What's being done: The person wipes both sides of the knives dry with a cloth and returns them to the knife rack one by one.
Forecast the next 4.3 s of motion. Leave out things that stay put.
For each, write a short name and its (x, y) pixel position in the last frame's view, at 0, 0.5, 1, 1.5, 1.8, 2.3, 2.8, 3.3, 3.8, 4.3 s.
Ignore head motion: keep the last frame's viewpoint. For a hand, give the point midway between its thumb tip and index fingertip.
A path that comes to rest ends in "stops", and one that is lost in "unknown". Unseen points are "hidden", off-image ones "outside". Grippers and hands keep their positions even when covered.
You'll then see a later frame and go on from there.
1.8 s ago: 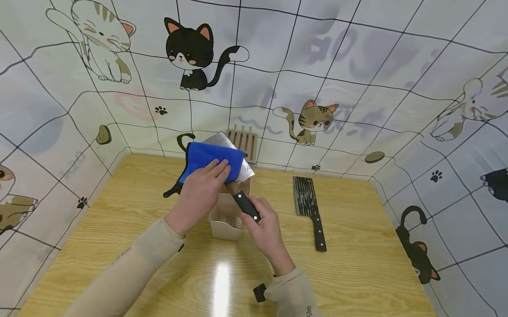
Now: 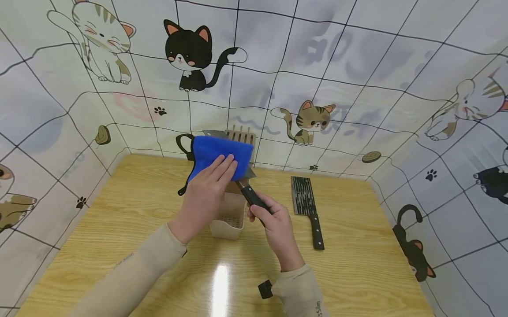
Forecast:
silver cleaver with black handle: (239, 177) (237, 176) (235, 176) (242, 175) (246, 174) (246, 172) (245, 172) (248, 170) stops
blue cloth with black trim: (219, 159) (204, 147) (217, 149) (228, 156) (236, 159) (240, 159) (235, 153) (236, 161) (238, 169) (240, 169)
left hand: (233, 170) (221, 155) (228, 163) (243, 172) (250, 178) (254, 176) (246, 166) (247, 174) (250, 185) (254, 184)

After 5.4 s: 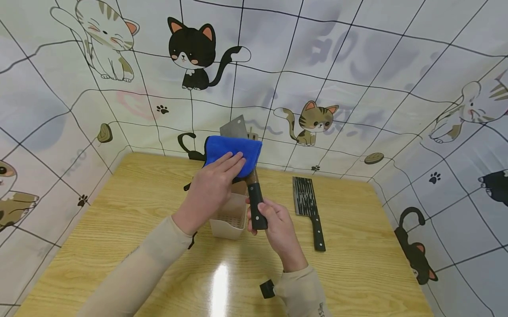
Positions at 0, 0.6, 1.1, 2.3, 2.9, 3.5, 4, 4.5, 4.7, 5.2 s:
silver cleaver with black handle: (245, 175) (243, 176) (241, 177) (236, 179) (239, 177) (243, 175) (247, 172) (250, 164) stops
blue cloth with black trim: (231, 157) (226, 151) (220, 147) (208, 139) (218, 148) (225, 155) (231, 163) (236, 172) (235, 173) (234, 177)
left hand: (241, 167) (233, 163) (228, 158) (216, 148) (226, 159) (233, 167) (242, 176) (251, 188) stops
right hand: (255, 202) (255, 203) (253, 206) (251, 214) (250, 208) (249, 208) (250, 202) (258, 196) (260, 195) (263, 196)

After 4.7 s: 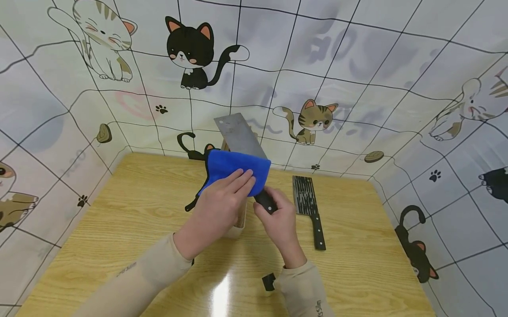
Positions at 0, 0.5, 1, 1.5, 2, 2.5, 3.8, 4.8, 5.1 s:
silver cleaver with black handle: (249, 162) (246, 162) (246, 163) (242, 167) (237, 172) (235, 174) (242, 171) (233, 177) (233, 177)
blue cloth with black trim: (234, 173) (233, 176) (235, 179) (225, 169) (221, 160) (212, 153) (207, 133) (197, 130) (200, 130)
left hand: (251, 185) (253, 188) (255, 193) (246, 180) (242, 170) (229, 161) (198, 133) (200, 128) (207, 134)
right hand: (260, 194) (263, 195) (263, 196) (261, 198) (258, 202) (257, 204) (266, 204) (254, 213) (250, 209)

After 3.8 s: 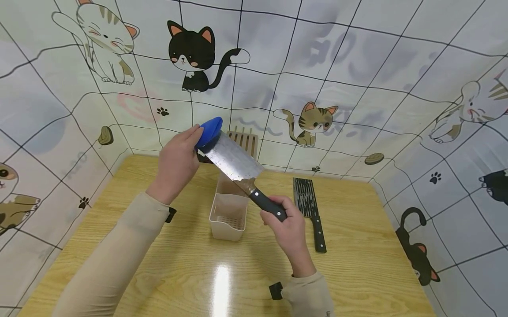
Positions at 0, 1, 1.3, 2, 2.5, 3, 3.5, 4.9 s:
silver cleaver with black handle: (243, 173) (234, 178) (234, 179) (243, 173) (246, 170) (248, 168) (249, 170) (252, 170)
blue cloth with black trim: (208, 135) (197, 132) (200, 132) (222, 147) (229, 154) (234, 162) (238, 170) (202, 158)
left hand: (199, 135) (201, 131) (208, 136) (231, 154) (241, 166) (248, 175) (249, 184) (195, 161)
right hand: (267, 206) (255, 215) (251, 211) (254, 202) (258, 201) (259, 199) (262, 200) (270, 201)

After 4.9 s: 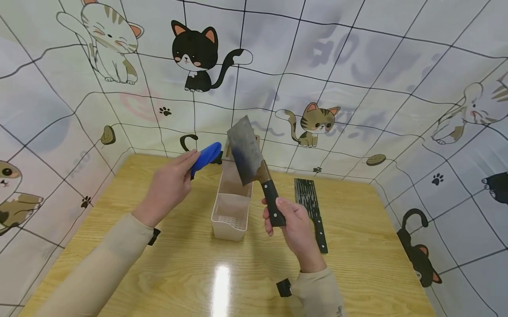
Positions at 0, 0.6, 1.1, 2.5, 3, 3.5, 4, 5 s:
silver cleaver with black handle: (255, 170) (258, 170) (259, 166) (259, 154) (255, 148) (251, 145) (247, 142) (244, 136)
blue cloth with black trim: (206, 158) (185, 167) (166, 182) (155, 195) stops
left hand: (197, 161) (178, 172) (172, 186) (198, 187) (213, 194) (218, 196) stops
right hand: (272, 202) (276, 199) (280, 197) (281, 173) (276, 160) (267, 151) (256, 146) (258, 131)

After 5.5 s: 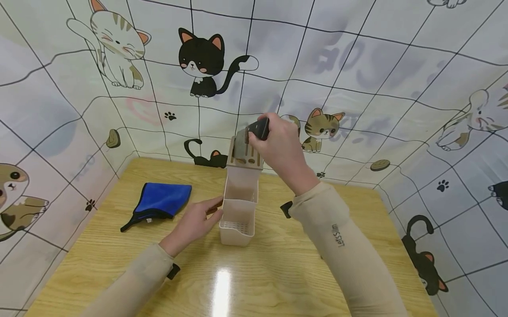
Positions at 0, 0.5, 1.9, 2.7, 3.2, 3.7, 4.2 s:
silver cleaver with black handle: (248, 137) (246, 130) (240, 126) (238, 129) stops
right hand: (258, 127) (254, 121) (242, 121) (240, 124) (239, 128) (238, 129) (240, 132)

